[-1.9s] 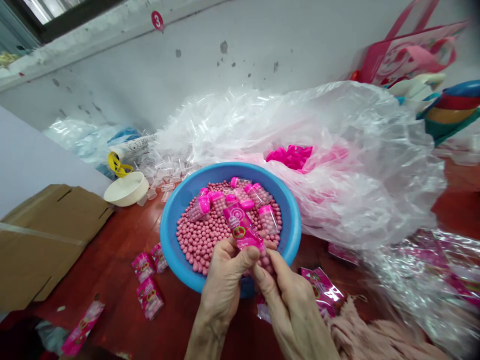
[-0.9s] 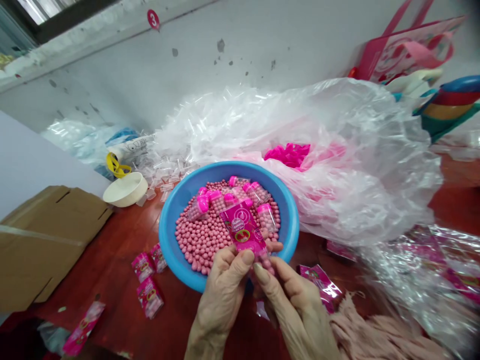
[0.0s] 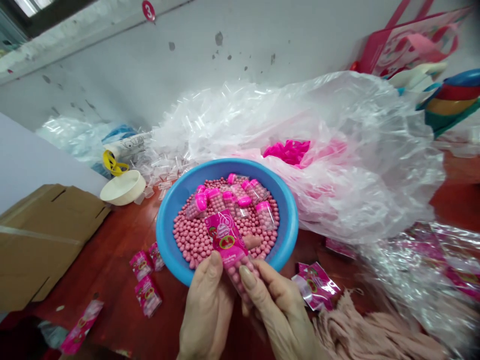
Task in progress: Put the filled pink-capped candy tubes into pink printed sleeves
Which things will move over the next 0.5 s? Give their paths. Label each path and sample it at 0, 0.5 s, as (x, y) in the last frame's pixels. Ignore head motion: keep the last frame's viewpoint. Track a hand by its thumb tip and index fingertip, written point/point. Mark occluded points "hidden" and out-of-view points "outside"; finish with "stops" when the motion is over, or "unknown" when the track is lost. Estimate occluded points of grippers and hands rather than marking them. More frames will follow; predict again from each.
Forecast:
left hand: (223, 248)/(243, 244) (227, 261)/(241, 257)
right hand: (240, 265)/(237, 290) (240, 276)/(232, 287)

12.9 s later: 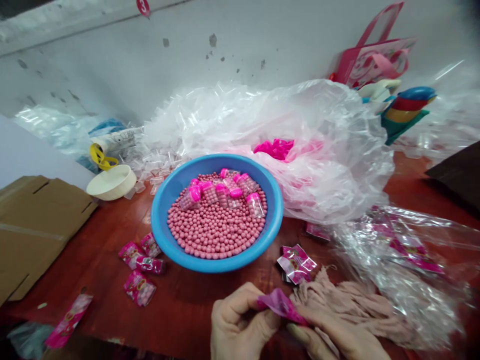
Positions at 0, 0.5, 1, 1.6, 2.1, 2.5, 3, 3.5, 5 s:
pink printed sleeve: (281, 306) (204, 217) (204, 213) (208, 207) (217, 208) (221, 219) (234, 221) (238, 218) (252, 237)
pink-capped candy tube: (255, 206) (254, 203) (240, 229) (228, 236) (234, 241) (237, 245) (239, 247) (240, 250) (247, 259)
left hand: (280, 308)/(281, 318) (203, 213)/(198, 214) (198, 207)/(197, 205) (211, 205)/(208, 206) (228, 214)/(217, 217) (240, 226)/(228, 219) (246, 231)/(240, 228) (245, 226)/(245, 232) (259, 251)/(258, 251)

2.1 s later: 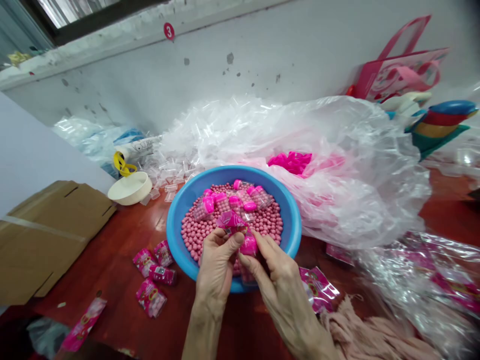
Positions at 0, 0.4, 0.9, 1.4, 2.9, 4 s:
pink printed sleeve: (233, 223) (238, 235) (250, 238) (256, 235) (270, 258) (245, 243)
pink-capped candy tube: (249, 259) (253, 265) (255, 267) (258, 271) (265, 282) (267, 273)
left hand: (247, 233)/(234, 233) (259, 247)/(245, 237) (265, 252)/(258, 248) (264, 247)/(263, 252) (279, 275)/(278, 275) (261, 261)/(265, 252)
right hand: (248, 253)/(244, 232) (255, 255)/(260, 224) (259, 260)/(277, 216) (268, 255)/(274, 220) (263, 237)/(263, 252) (269, 289)/(257, 266)

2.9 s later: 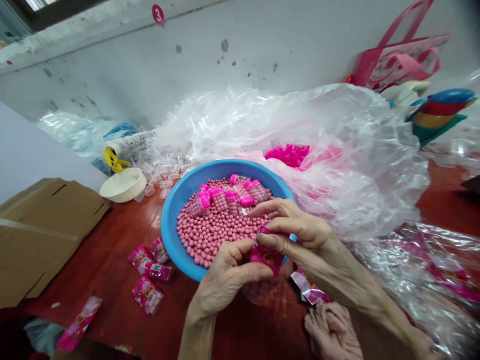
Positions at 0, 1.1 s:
pink printed sleeve: (267, 253) (240, 239)
left hand: (276, 270)/(275, 270) (257, 257)/(262, 247)
right hand: (259, 232)/(259, 247) (266, 284)/(254, 262)

